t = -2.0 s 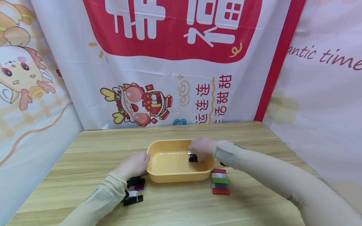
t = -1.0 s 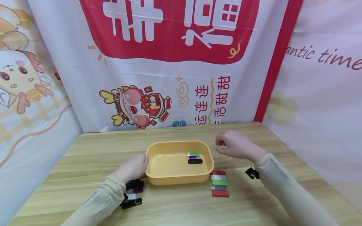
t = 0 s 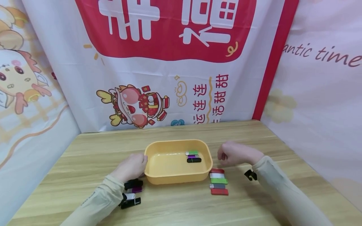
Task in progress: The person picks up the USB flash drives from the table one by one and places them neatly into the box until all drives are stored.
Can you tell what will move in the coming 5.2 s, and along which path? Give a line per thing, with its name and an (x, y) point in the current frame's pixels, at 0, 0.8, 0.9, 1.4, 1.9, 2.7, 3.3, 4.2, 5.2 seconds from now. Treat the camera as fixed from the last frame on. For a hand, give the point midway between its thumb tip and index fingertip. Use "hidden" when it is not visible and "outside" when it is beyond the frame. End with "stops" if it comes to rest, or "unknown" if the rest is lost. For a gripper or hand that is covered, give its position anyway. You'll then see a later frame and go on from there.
red USB flash drive: (217, 171) (217, 171) (217, 171) (216, 170) (215, 170) (215, 169) (216, 169) (217, 158) (217, 149)
right hand: (217, 164) (218, 169) (218, 170) (216, 170) (217, 170) (218, 170) (219, 170) (218, 160) (219, 152)

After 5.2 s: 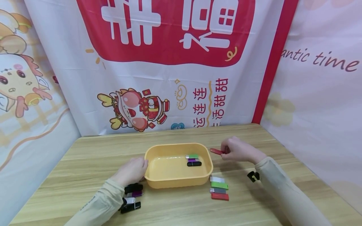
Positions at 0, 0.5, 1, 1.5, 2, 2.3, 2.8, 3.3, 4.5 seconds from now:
red USB flash drive: (217, 152) (210, 151) (196, 159) (192, 164) (192, 167) (192, 166) (193, 167) stops
right hand: (219, 155) (211, 156) (199, 162) (195, 164) (194, 165) (193, 164) (194, 166) (194, 165) (200, 153)

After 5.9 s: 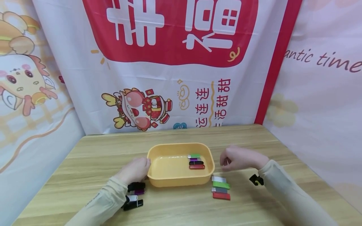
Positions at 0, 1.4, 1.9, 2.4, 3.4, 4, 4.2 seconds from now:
white USB flash drive: (219, 179) (219, 179) (217, 178) (217, 177) (217, 176) (221, 165) (222, 161)
right hand: (219, 169) (221, 178) (220, 178) (220, 177) (221, 176) (225, 167) (225, 164)

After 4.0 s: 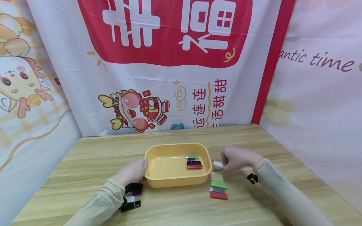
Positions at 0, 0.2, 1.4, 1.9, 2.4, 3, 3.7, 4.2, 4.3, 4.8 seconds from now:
white USB flash drive: (218, 164) (219, 160) (198, 152) (190, 159) (189, 165) (191, 171) stops
right hand: (222, 167) (222, 164) (201, 155) (194, 162) (194, 164) (188, 169) (191, 168) (193, 165) (194, 162) (212, 155)

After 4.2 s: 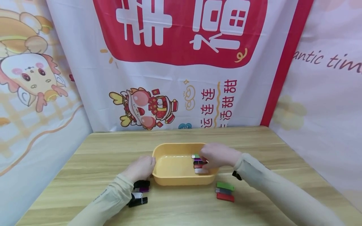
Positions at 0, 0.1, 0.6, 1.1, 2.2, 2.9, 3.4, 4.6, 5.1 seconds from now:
green USB flash drive: (225, 186) (225, 186) (225, 186) (225, 186) (225, 186) (224, 186) (224, 185) (231, 173) (235, 165)
right hand: (201, 166) (203, 163) (221, 157) (226, 172) (230, 184) (232, 184) (230, 184) (235, 172) (239, 166)

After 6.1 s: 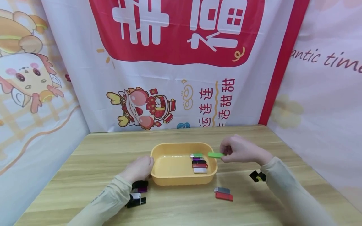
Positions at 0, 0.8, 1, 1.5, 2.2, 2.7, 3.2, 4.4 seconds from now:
green USB flash drive: (215, 155) (199, 171) (200, 173) stops
right hand: (219, 158) (204, 167) (206, 167) (203, 168) (200, 168) (217, 157) (225, 161) (228, 187)

